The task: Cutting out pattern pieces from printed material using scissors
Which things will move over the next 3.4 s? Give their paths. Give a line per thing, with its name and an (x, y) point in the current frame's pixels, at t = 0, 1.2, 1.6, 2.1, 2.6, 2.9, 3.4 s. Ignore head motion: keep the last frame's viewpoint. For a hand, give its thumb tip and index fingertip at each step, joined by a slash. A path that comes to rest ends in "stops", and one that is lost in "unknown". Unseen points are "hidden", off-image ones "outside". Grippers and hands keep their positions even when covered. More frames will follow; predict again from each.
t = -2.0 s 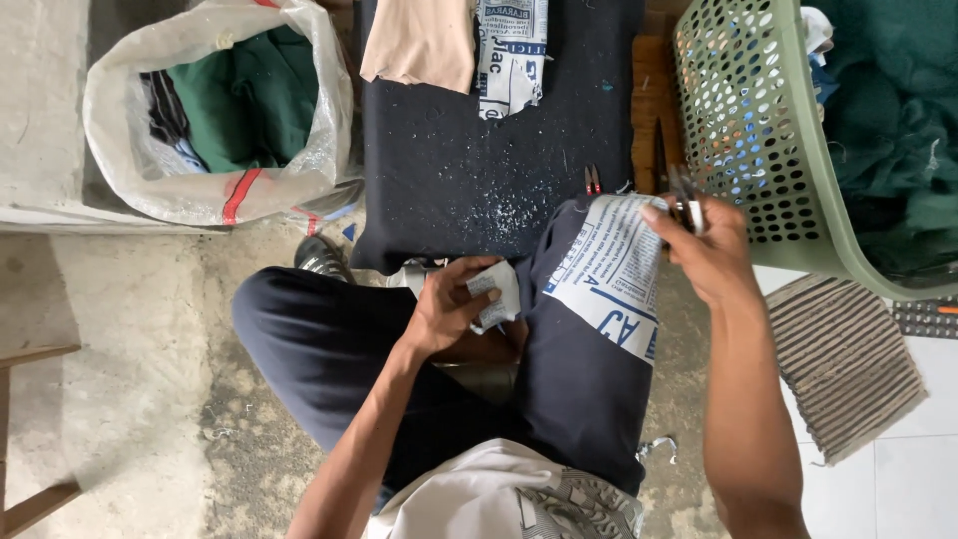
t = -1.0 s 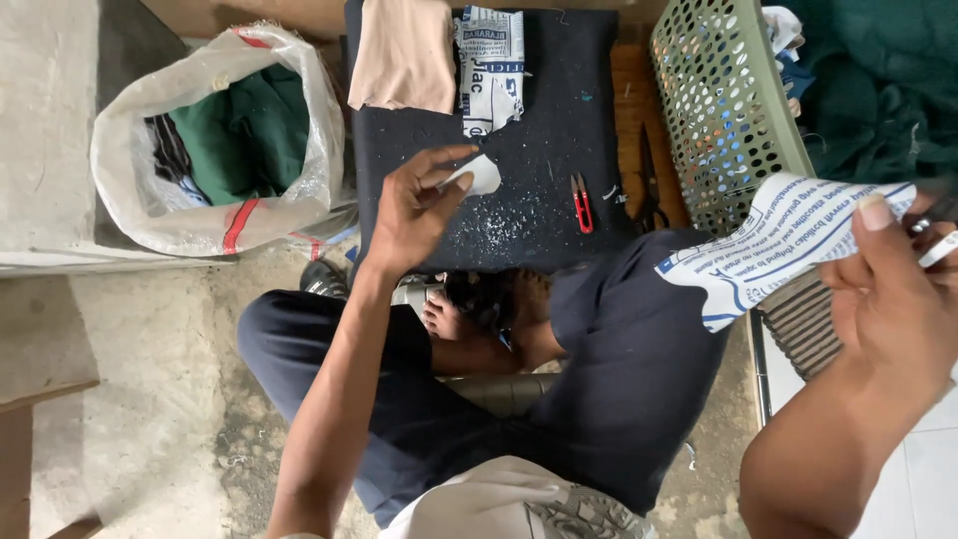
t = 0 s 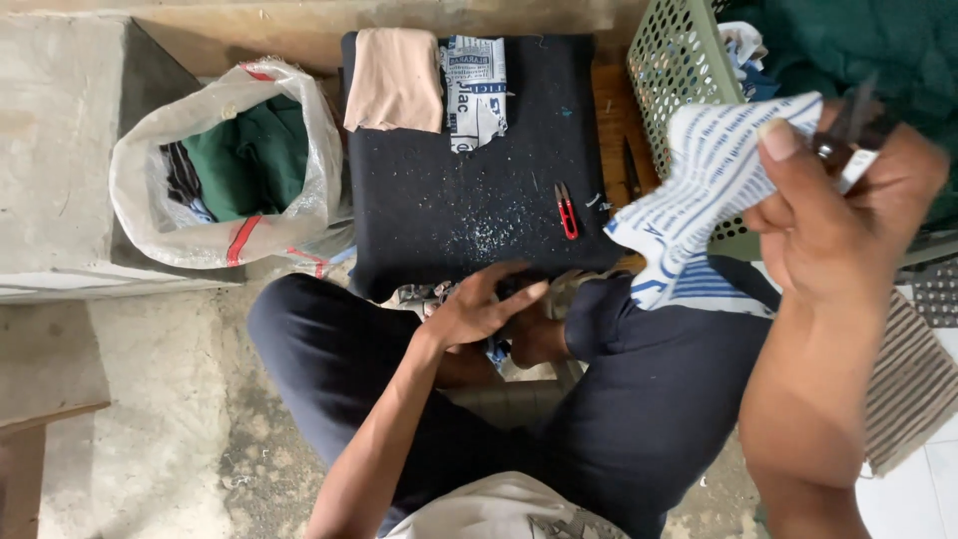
printed fabric piece with AJ lettering: (707, 180) outside outside (493, 123) (488, 67) (483, 71) (480, 68)
black and silver thread snips: (853, 142) outside outside (542, 117) (534, 48) (552, 75) hidden
left hand: (541, 287)/(534, 263) outside outside (467, 134)/(471, 131) (463, 30)/(464, 24) (494, 110)/(489, 66) (494, 141)/(488, 82)
right hand: (769, 130)/(818, 191) outside outside (514, 116)/(530, 120) (510, 43)/(518, 47) (539, 67)/(548, 76) (550, 70)/(566, 71)

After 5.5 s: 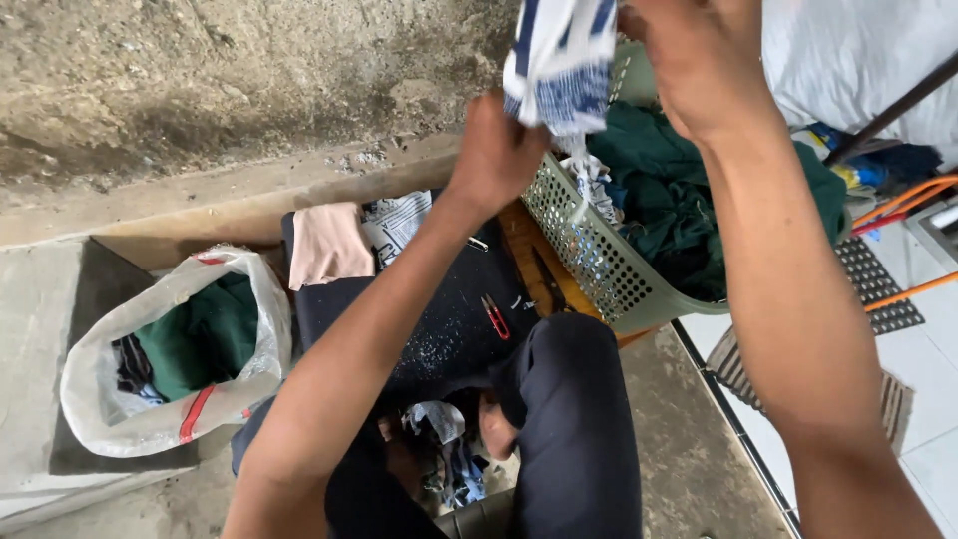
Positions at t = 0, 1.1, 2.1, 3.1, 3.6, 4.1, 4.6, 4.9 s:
printed fabric piece with blue label: hidden hidden (538, 81) (480, 219) (474, 183) (439, 227) (416, 285) (402, 279)
long printed fabric strip with white tail: (561, 67) (428, 128) (437, 190) (183, 304) (340, 306) (398, 369) stops
left hand: (532, 128)/(545, 136) outside/(382, 23) (401, 186)/(436, 132) (33, 256)/(160, 233) (307, 296)/(319, 257) (404, 236)/(394, 210) (373, 248)/(376, 290) (361, 234)/(362, 285)

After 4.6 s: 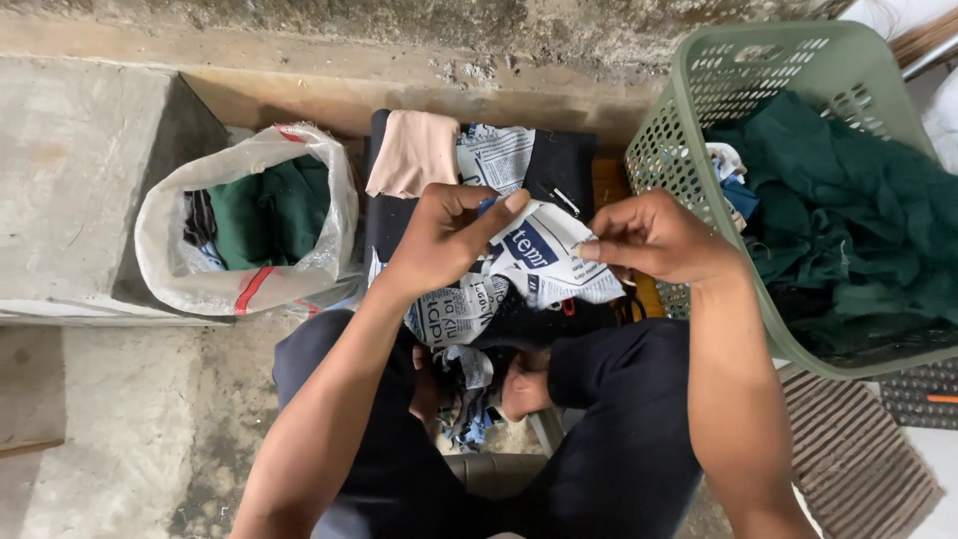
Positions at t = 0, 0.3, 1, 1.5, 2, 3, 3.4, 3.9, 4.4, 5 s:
printed fabric piece with blue label: (545, 252) (529, 239) (489, 205) (506, 143) (508, 155) (506, 94) (501, 154) (507, 167) (507, 159) (492, 173)
left hand: (515, 196)/(501, 244) (508, 175)/(487, 233) (472, 140)/(461, 181) (459, 121)/(462, 153) (441, 115)/(445, 116) (490, 19)/(491, 28) (523, 74)/(527, 74) (515, 170)/(512, 144) (526, 170)/(521, 142) (413, 288)/(397, 262)
right hand: (586, 251)/(586, 260) (575, 217)/(575, 231) (531, 221)/(531, 221) (554, 139)/(558, 142) (554, 123)/(552, 125) (547, 123)/(546, 121) (526, 176)/(520, 183) (522, 206)/(521, 214) (518, 241)/(521, 244) (500, 264)/(515, 254)

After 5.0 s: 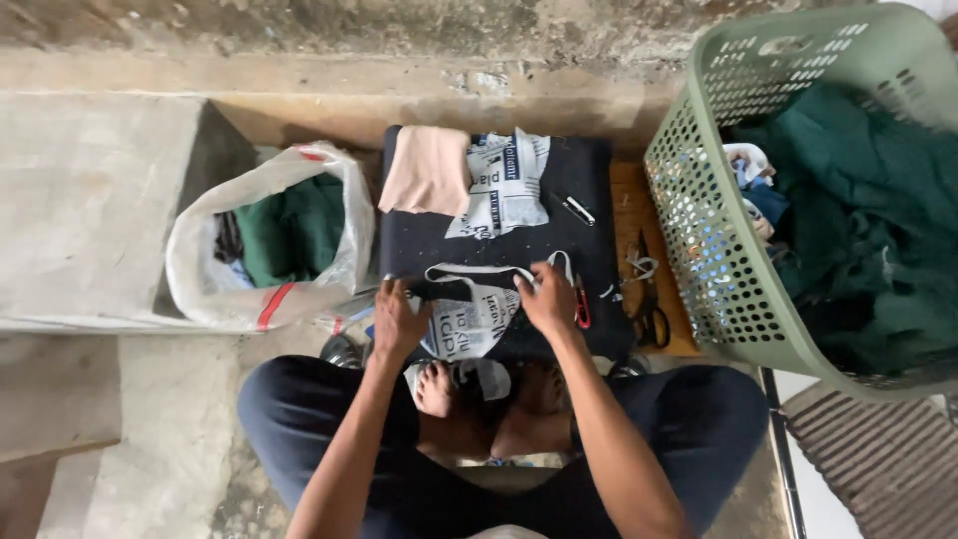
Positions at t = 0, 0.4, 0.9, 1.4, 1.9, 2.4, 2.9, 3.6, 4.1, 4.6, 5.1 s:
long printed fabric strip with white tail: (464, 320) (457, 322) (442, 329) (474, 337) (508, 381) (490, 385) (505, 303) (511, 279) (508, 262) (488, 263) (480, 287)
left hand: (429, 305)/(412, 280) (409, 319)/(409, 305) (502, 308)/(495, 298) (499, 330)/(505, 331) (539, 381)/(551, 381) (512, 395)/(516, 383) (420, 338)/(382, 349) (375, 313)/(354, 327) (350, 263)/(358, 279) (386, 270)/(387, 258) (423, 313)/(421, 299)
right hand: (515, 279)/(530, 269) (531, 265)/(529, 263) (626, 243)/(629, 241) (683, 275)/(684, 274) (635, 343)/(650, 309) (578, 350)/(576, 365) (714, 230)/(713, 249) (741, 188)/(744, 214) (724, 181)/(726, 210) (604, 178)/(602, 193) (564, 235)/(570, 233)

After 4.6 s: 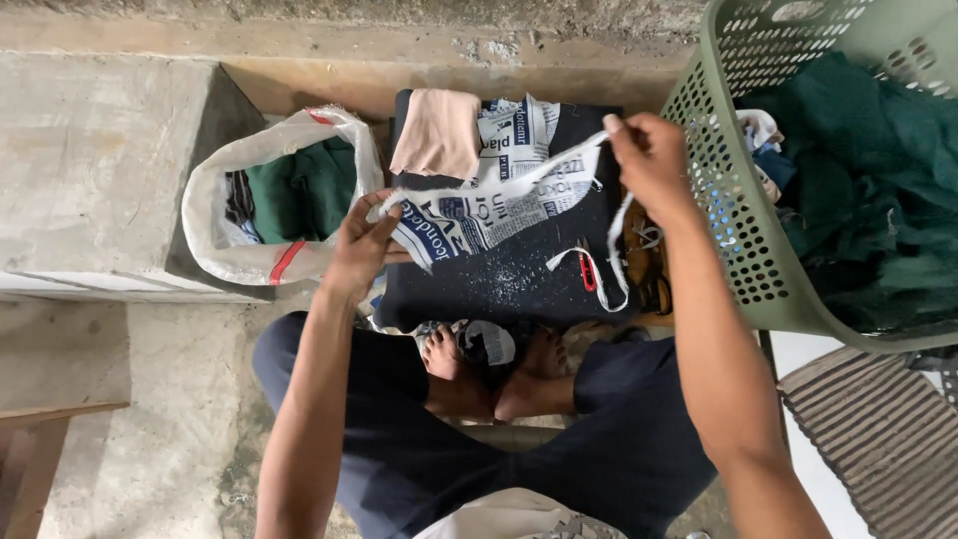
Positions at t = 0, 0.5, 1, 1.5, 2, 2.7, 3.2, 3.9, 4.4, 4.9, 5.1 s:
black and silver thread snips: (583, 172) (583, 172) (583, 172) (583, 172) (583, 170) (649, 167) (573, 262) (588, 265) (579, 248) (622, 247) (619, 245)
long printed fabric strip with white tail: (497, 208) (486, 242) (467, 244) (476, 235) (484, 243) (489, 233) (489, 246) (467, 261) (519, 299) (557, 323) (548, 311)
left hand: (399, 206)/(398, 197) (433, 256)/(430, 243) (459, 258)/(445, 220) (481, 257)/(460, 210) (488, 266)/(458, 216) (500, 254)/(475, 215) (510, 257)/(486, 220) (487, 272)/(465, 242) (487, 277)/(501, 248) (575, 313)/(567, 299) (581, 312)/(579, 295)
right hand: (614, 119)/(611, 137) (571, 193)/(576, 192) (608, 184)/(612, 189) (640, 206)/(636, 215) (578, 178)/(591, 171) (634, 186)/(658, 168) (528, 273)/(529, 255) (522, 272)/(529, 253) (539, 275)/(518, 250) (591, 279)/(559, 251) (592, 281)/(557, 255)

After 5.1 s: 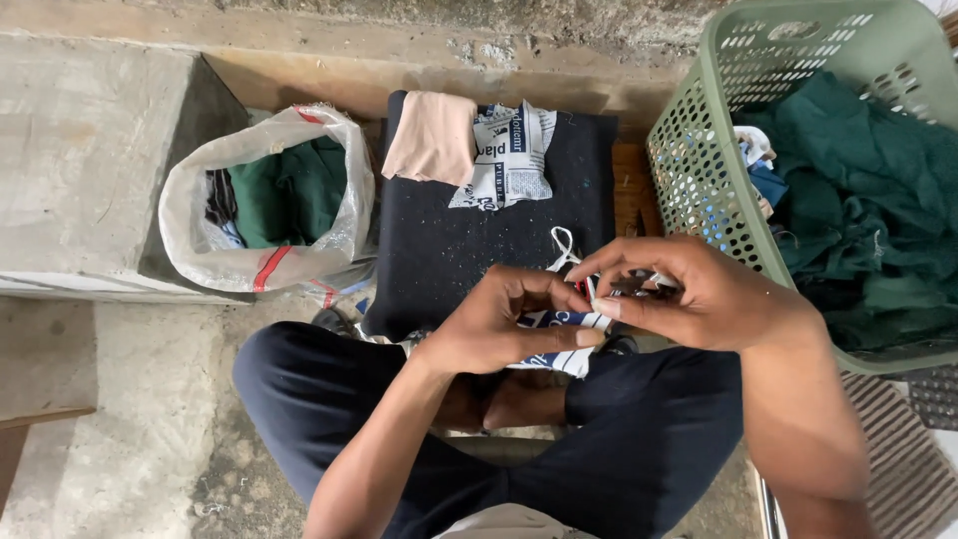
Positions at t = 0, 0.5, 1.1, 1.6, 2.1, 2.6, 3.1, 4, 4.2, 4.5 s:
black and silver thread snips: (644, 283) (643, 290) (630, 305) (648, 310) (649, 329) (644, 339) (644, 339) (637, 338) stops
long printed fabric strip with white tail: (558, 341) (552, 349) (556, 343) (562, 379) (549, 363) (564, 363) (570, 369) stops
left hand: (593, 343)/(590, 324) (588, 345)/(591, 338) (586, 363)/(555, 334) (592, 357)/(561, 321) (572, 338)/(540, 306) (589, 345)/(557, 308) (596, 350)/(568, 308) stops
right hand: (606, 312)/(568, 283) (599, 322)/(560, 293) (594, 334)/(555, 308) (604, 333)/(571, 304) (668, 325)/(677, 370) (648, 342)/(660, 382) (646, 347)/(615, 323) stops

